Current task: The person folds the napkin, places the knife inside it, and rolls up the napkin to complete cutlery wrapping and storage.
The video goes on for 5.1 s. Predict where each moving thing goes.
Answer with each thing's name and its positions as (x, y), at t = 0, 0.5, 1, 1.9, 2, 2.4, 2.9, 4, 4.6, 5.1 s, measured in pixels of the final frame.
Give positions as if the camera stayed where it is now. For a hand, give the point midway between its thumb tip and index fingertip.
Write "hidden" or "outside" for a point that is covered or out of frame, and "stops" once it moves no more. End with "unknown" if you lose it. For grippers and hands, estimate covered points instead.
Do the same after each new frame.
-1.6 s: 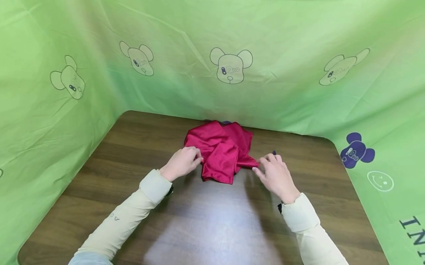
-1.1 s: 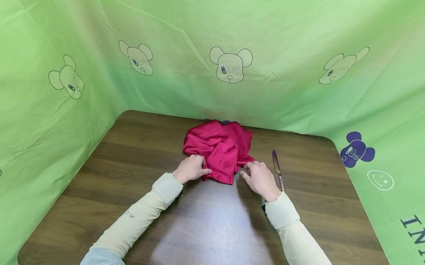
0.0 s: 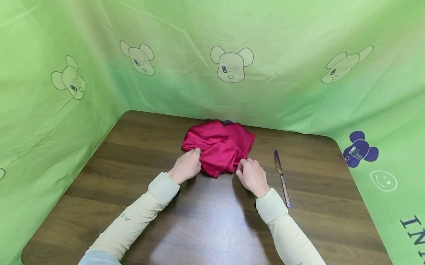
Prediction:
red satin napkin: (218, 147) (217, 150) (216, 154) (216, 158) (216, 158) (215, 157) (205, 159) (204, 165) (203, 172) (203, 176)
left hand: (202, 161) (202, 165) (210, 172) (211, 148) (207, 145) (190, 137) (146, 137) (195, 175) (171, 163) (188, 175)
right hand: (246, 172) (247, 170) (249, 153) (231, 164) (231, 169) (228, 178) (234, 180) (235, 176) (242, 190) (237, 172)

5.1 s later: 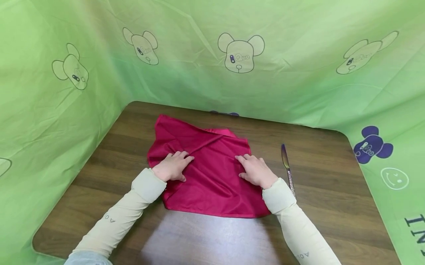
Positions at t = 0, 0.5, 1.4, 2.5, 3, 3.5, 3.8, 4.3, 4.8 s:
red satin napkin: (209, 170) (207, 176) (209, 180) (215, 177) (214, 175) (216, 176) (216, 175) (219, 173) (221, 171)

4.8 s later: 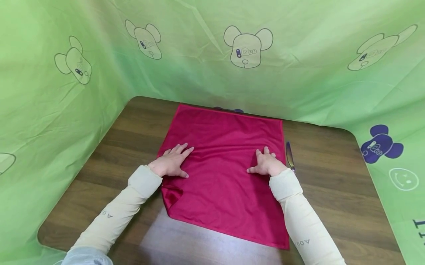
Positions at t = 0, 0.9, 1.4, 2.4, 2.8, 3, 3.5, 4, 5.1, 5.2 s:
left hand: (194, 163) (178, 196) (169, 187) (158, 179) (176, 166) (181, 166) (184, 166) unknown
right hand: (258, 161) (265, 187) (266, 188) (268, 192) stops

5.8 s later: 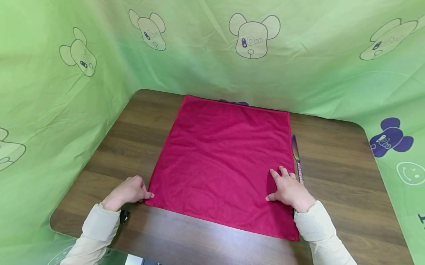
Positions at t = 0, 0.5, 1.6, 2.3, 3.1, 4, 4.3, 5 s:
left hand: (150, 200) (150, 195) (160, 191) (159, 191) (163, 184) (170, 176) (172, 171) (179, 162)

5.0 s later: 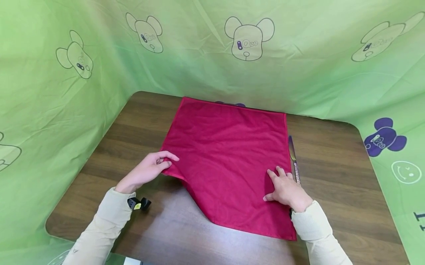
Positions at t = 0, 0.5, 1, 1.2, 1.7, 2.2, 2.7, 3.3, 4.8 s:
left hand: (177, 163) (182, 159) (188, 152) (191, 149) (197, 143) (204, 138) (209, 136) (215, 135) (216, 133)

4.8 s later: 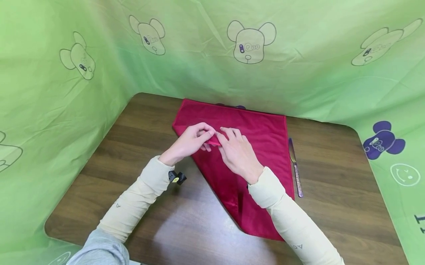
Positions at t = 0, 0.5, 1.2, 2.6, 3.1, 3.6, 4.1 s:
red satin napkin: (235, 160) (235, 160) (235, 160) (238, 159) (240, 158) (242, 157) (244, 156)
left hand: (218, 134) (202, 136) (206, 164) (215, 162) (218, 161) (223, 161) (226, 158)
right hand: (223, 140) (224, 139) (229, 139) (244, 131) (249, 126) (253, 123) (257, 118)

